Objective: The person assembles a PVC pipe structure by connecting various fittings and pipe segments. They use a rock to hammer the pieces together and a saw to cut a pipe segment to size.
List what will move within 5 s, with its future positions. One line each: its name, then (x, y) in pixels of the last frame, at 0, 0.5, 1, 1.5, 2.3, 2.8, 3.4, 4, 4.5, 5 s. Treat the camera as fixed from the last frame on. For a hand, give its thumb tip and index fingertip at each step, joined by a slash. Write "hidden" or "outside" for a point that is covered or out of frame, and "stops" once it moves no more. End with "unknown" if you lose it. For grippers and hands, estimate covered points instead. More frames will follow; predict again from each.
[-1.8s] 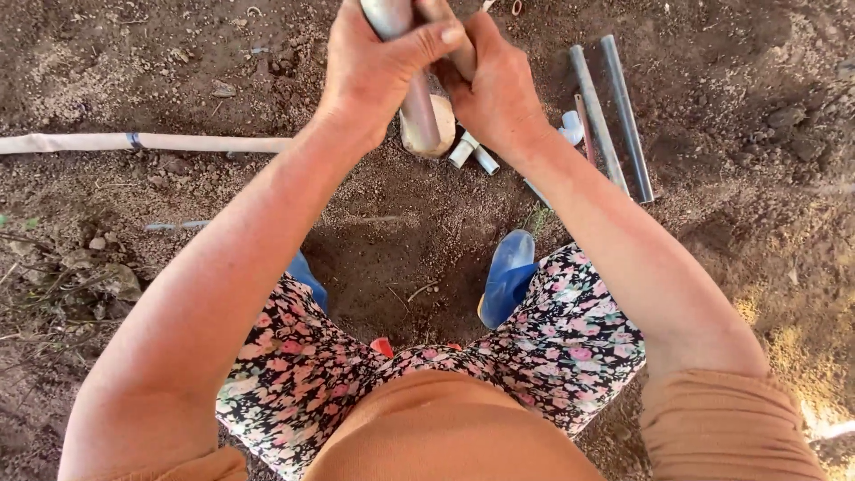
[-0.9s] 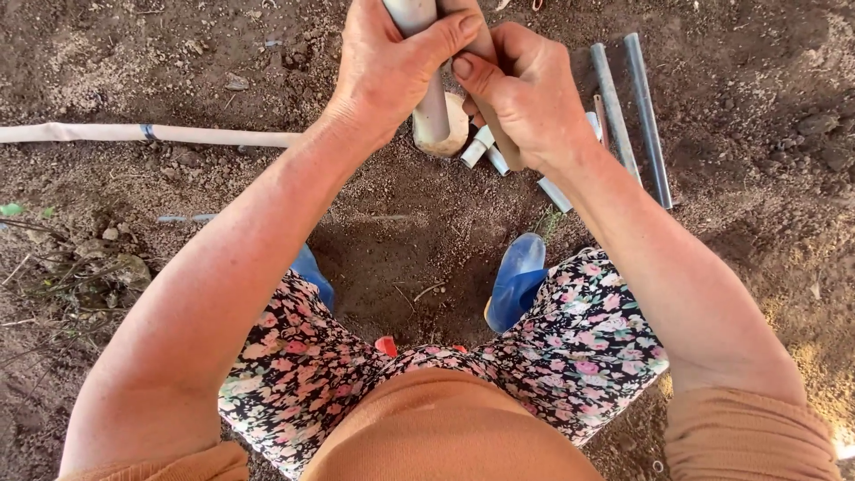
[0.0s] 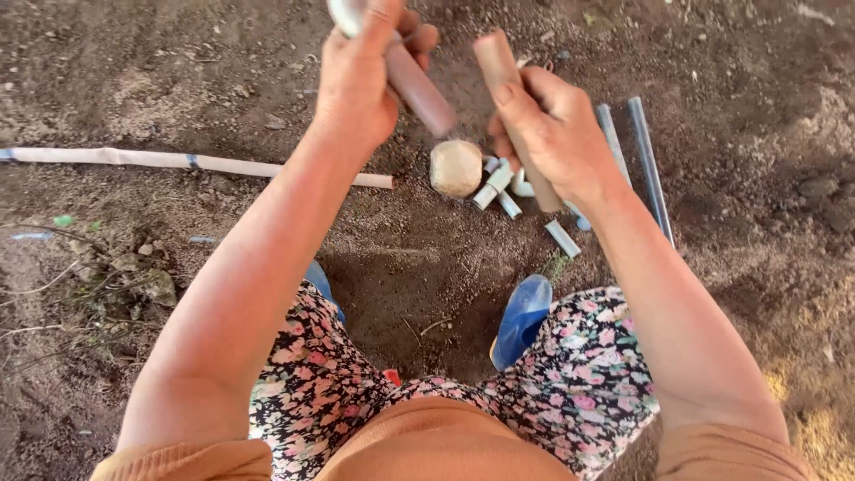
pinkish pipe with grey elbow: (397, 64) (364, 48) (373, 56) (388, 65) (383, 70) (399, 82) (399, 103) (387, 107) (380, 108) (380, 118)
short tan pipe: (518, 123) (471, 148) (482, 165) (486, 179) (490, 180) (478, 125) (568, 146) (538, 204) stops
blue-grey threaded elbow fitting: (591, 176) (591, 176) (591, 176) (591, 176) (591, 176) (591, 176) (591, 176) (591, 176) (633, 130) (644, 83)
left hand: (391, 2)/(395, 9) outside/(359, 5) outside/(364, 8) outside/(378, 12) (351, 9)/(372, 17) (386, 37)/(381, 22) (410, 64)/(400, 61) (404, 78)/(391, 71) (395, 83)/(385, 79) (392, 80)/(380, 95)
right hand: (493, 89)/(488, 104) (453, 138)/(446, 120) (447, 139)/(441, 128) (448, 145)/(432, 147) (444, 150)/(436, 146) (464, 149)/(467, 131) (571, 168)/(572, 143) (615, 149)/(621, 134) (591, 200)/(584, 187) (602, 149)/(606, 157)

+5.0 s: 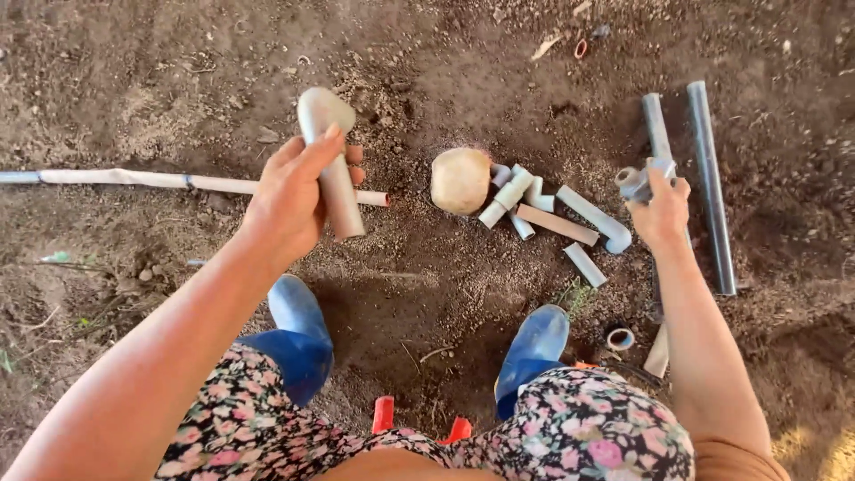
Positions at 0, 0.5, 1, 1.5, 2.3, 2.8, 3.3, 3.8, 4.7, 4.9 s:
pinkish pipe with grey elbow: (333, 167) (323, 116) (316, 89) (348, 101) (354, 105) (361, 112) (291, 111) (286, 118) (365, 124) (358, 144)
blue-grey threaded elbow fitting: (647, 179) (649, 96) (474, 237) (478, 202) (491, 199) (503, 205) (459, 164) (453, 203) (499, 169) (508, 205)
left hand: (341, 125)/(336, 137) (290, 66)/(330, 67) (295, 52)/(312, 43) (340, 86)/(342, 56) (350, 95)/(353, 70) (384, 112)/(375, 75) (117, 49)/(281, 51) (238, 63)/(266, 51) (304, 38)/(302, 30) (286, 39)/(308, 28)
right hand: (653, 165)/(660, 172) (651, 129)/(676, 20) (490, 227)/(497, 159) (501, 179)/(478, 135) (508, 173)/(489, 125) (502, 143)/(489, 132) (458, 187)/(458, 161) (454, 218)/(460, 178) (530, 151)/(546, 81) (497, 192)/(499, 129)

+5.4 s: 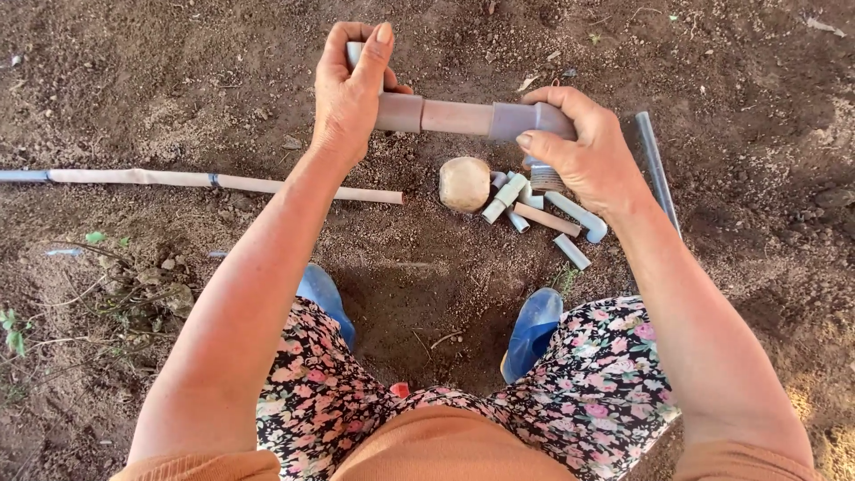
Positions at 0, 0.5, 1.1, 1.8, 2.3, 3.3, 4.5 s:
pinkish pipe with grey elbow: (417, 114) (437, 127) (431, 114) (430, 118) (433, 117) (376, 111) (403, 100)
blue-grey threaded elbow fitting: (540, 127) (541, 132) (533, 132) (536, 129) (540, 127) (510, 122) (488, 112)
short pale grey pipe: (518, 219) (518, 219) (518, 219) (518, 219) (518, 219) (518, 219) (498, 229)
left hand: (386, 34)/(384, 42) (366, 42)/(408, 67) (427, 76)/(400, 79) (419, 88)/(395, 92) (423, 93)/(404, 77) (366, 84)/(361, 82) (394, 70)/(370, 76)
right hand: (519, 143)/(521, 99) (529, 158)/(536, 113) (512, 157)/(526, 118) (515, 164)/(526, 118) (520, 157)/(540, 122) (561, 109)/(562, 108) (513, 227)/(510, 235)

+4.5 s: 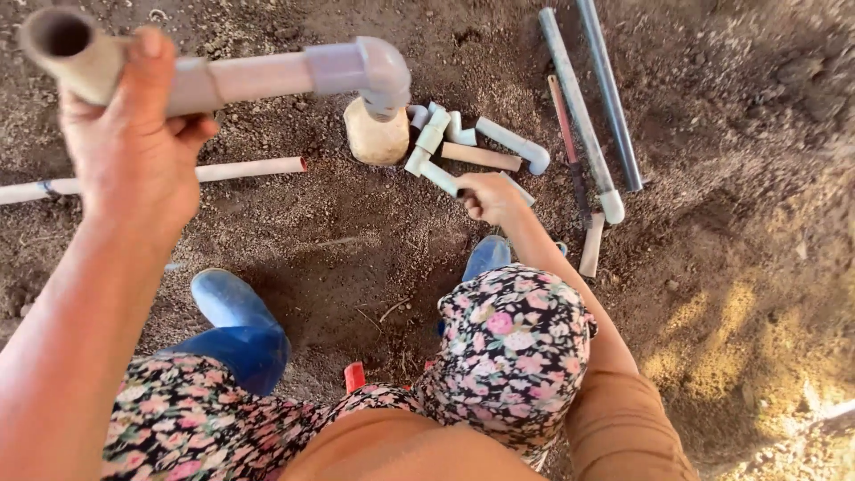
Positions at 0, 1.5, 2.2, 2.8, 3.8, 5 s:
pinkish pipe with grey elbow: (207, 84) (333, 174) (346, 179) (140, 117) (202, 132) (325, 170)
blue-grey threaded elbow fitting: (370, 73) (424, 224) (433, 228) (267, 62) (320, 101) (414, 187)
short pale grey pipe: (442, 178) (309, 73) (293, 58) (68, 89) (119, 15) (316, 60)
pale green straight coupling: (429, 140) (429, 140) (429, 140) (429, 140) (426, 148) outside
left hand: (147, 43)/(127, 45) (339, 124)/(308, 116) (336, 155)/(300, 116) (74, 81)/(59, 69) (164, 82)/(142, 93) (320, 141)/(288, 116)
right hand: (457, 182)/(455, 190) (221, 147)/(245, 83) (213, 176)/(217, 92) (476, 66)/(467, 60) (430, 164)/(450, 142) unknown

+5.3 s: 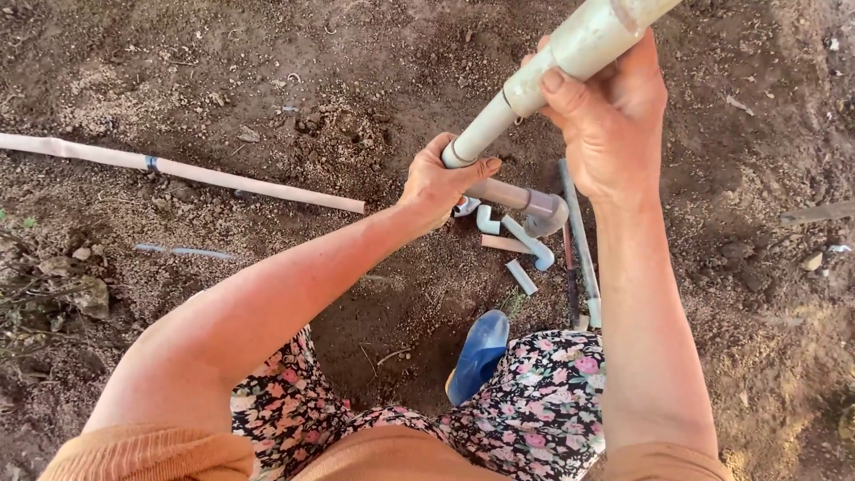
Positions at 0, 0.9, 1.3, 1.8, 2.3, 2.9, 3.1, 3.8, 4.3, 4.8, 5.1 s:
pinkish pipe with grey elbow: (486, 188) (470, 164) (481, 162) (476, 163) (426, 130) (443, 130) (440, 132) (460, 171) (478, 172) (448, 136) (455, 133)
blue-grey threaded elbow fitting: (545, 212) (562, 198) (581, 179) (589, 174) (526, 121) (529, 127) (526, 128) (533, 177) (559, 180) (519, 132) (530, 131)
short pale grey pipe: (484, 128) (448, 117) (457, 111) (433, 111) hidden hidden hidden hidden hidden hidden hidden
pale green straight coupling: (588, 40) (466, 55) (486, 62) (443, 104) (405, 78) (372, 54) (384, 58) (454, 84) (474, 77) (420, 96) (402, 83)
pale green elbow fitting: (486, 222) (486, 222) (486, 222) (486, 222) (486, 222) (490, 219) (497, 225) (686, 82) (665, 90) (573, 215) (501, 214)
left hand: (492, 166)/(472, 151) (478, 142)/(461, 118) (490, 138)/(471, 110) (479, 108)/(471, 106) (404, 80)/(396, 92) (421, 89)/(414, 84) (423, 92)/(413, 90) (463, 129)/(452, 105) (480, 130)/(469, 103) (447, 83)/(435, 99) (452, 82)/(436, 105)
right hand: (545, 85)/(586, 15) (480, 166)/(498, 78) (488, 187)/(481, 164) (492, 174)/(474, 148) (578, 181)/(572, 178) (491, 236)/(498, 226) (497, 244)/(505, 226) (720, 82)/(737, 64) (727, 61)/(700, 63) (567, 205)/(579, 197) (612, 157)/(615, 145)

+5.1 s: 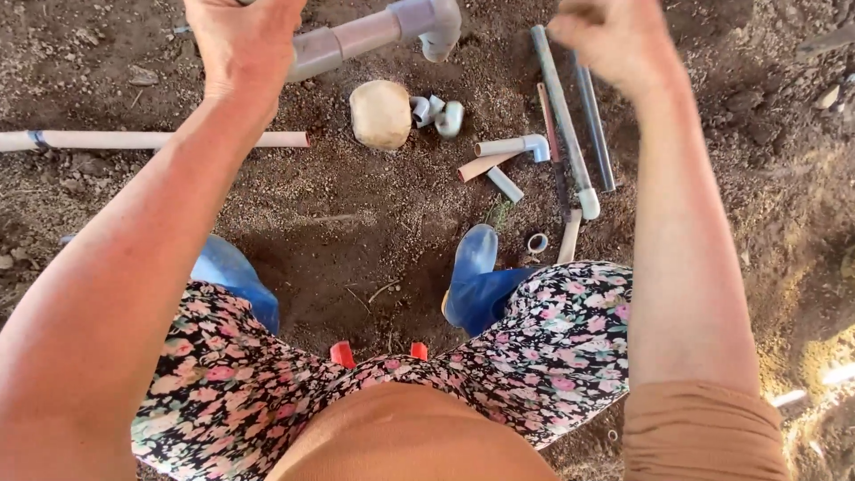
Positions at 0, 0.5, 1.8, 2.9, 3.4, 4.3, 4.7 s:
pinkish pipe with grey elbow: (331, 45) (306, 42) (353, 63) (362, 68) (377, 65) (482, 96) (385, 116)
short tan pipe: (488, 163) (488, 163) (497, 65) (530, 19) (436, 47) (520, 90) (446, 124)
blue-grey threaded elbow fitting: (432, 19) (415, 4) (452, 33) (462, 26) (500, 15) (569, 96) (422, 102)
short pale grey pipe: hidden hidden hidden hidden hidden (458, 25) (352, 44)
pale green straight coupling: outside outside outside outside outside (411, 142) (422, 157)
left hand: outside/(287, 10) outside outside outside outside (423, 172)/(385, 161) (382, 90)/(362, 96)
right hand: (551, 31)/(555, 12) (525, 153)/(523, 156) (501, 17)/outside outside (423, 83)/(409, 29) (509, 116)/(518, 97) (415, 115)/(424, 110)

